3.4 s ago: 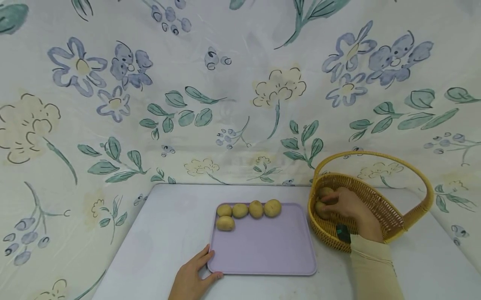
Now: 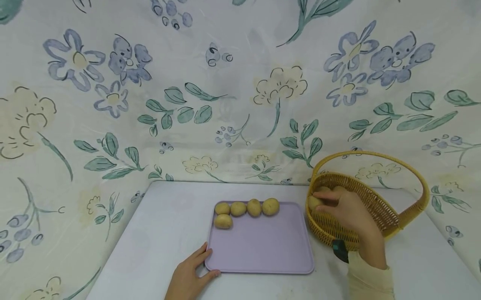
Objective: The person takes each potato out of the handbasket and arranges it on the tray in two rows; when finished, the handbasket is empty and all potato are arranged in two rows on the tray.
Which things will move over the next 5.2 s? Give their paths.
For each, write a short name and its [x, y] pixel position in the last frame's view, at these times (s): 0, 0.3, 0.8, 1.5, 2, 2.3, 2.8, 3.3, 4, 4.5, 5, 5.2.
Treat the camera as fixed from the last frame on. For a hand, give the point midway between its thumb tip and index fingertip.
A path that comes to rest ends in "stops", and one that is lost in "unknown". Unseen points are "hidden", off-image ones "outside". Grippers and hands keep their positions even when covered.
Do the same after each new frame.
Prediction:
small yellow potato: [314, 203] [310, 203] [294, 204] [269, 208] [254, 211] [249, 212] [246, 214] [243, 217] [240, 219] stops
right hand: [310, 202] [305, 204] [289, 205] [264, 209] [249, 211] [244, 213] [240, 214] [236, 217] [233, 220] stops

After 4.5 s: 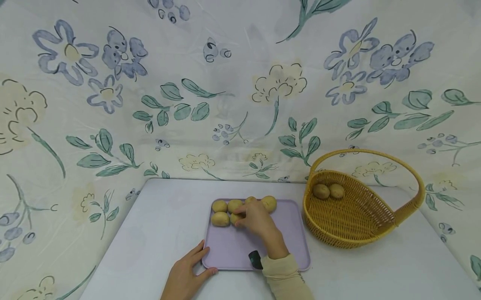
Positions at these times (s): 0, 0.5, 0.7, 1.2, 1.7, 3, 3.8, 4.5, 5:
right hand: [229, 220] [229, 219] [229, 219] [234, 212] [258, 197] [321, 181] [319, 183] [313, 186] [312, 189]

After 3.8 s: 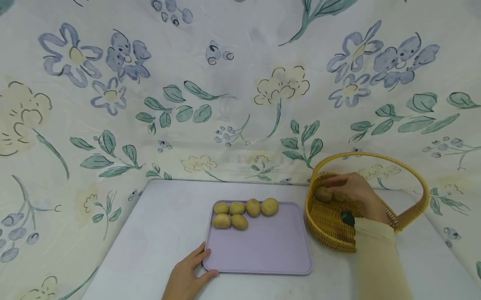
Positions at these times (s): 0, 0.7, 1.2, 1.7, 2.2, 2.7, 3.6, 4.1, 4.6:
right hand: [321, 186] [315, 189] [315, 192] [313, 195] [311, 195] [311, 195] [314, 192] [318, 189] [321, 195]

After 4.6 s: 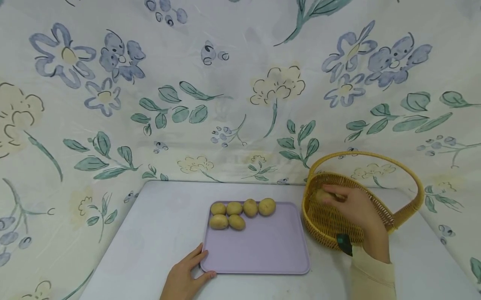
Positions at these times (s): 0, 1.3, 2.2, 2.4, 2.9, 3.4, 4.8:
round brownish potato: [324, 197] [303, 203] [289, 206] [286, 206] [267, 208] [263, 212] [253, 220]
right hand: [317, 194] [297, 201] [281, 205] [277, 207] [264, 210] [254, 211] [245, 219]

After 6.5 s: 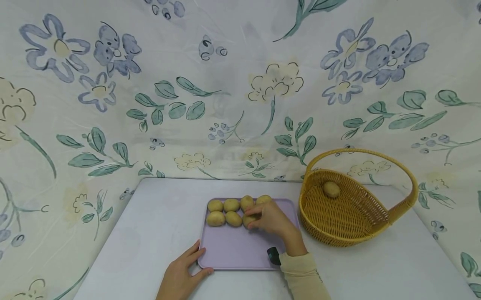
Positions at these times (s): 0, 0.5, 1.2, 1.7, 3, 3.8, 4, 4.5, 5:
right hand: [241, 222] [240, 222] [241, 221] [258, 206] [312, 181] [321, 177] [320, 178] [320, 180] [320, 184]

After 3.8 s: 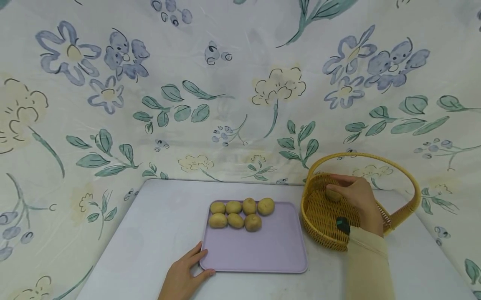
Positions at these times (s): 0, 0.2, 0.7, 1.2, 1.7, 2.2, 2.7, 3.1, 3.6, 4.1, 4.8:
oval yellow potato: [334, 194] [334, 194] [333, 194] [332, 195] [319, 201] [319, 201] [318, 200] [318, 202] [318, 203] [319, 203] [321, 199]
right hand: [324, 181] [323, 182] [323, 183] [322, 187] [317, 190] [314, 193] [312, 195] [310, 196] [309, 199] [311, 199] [313, 195]

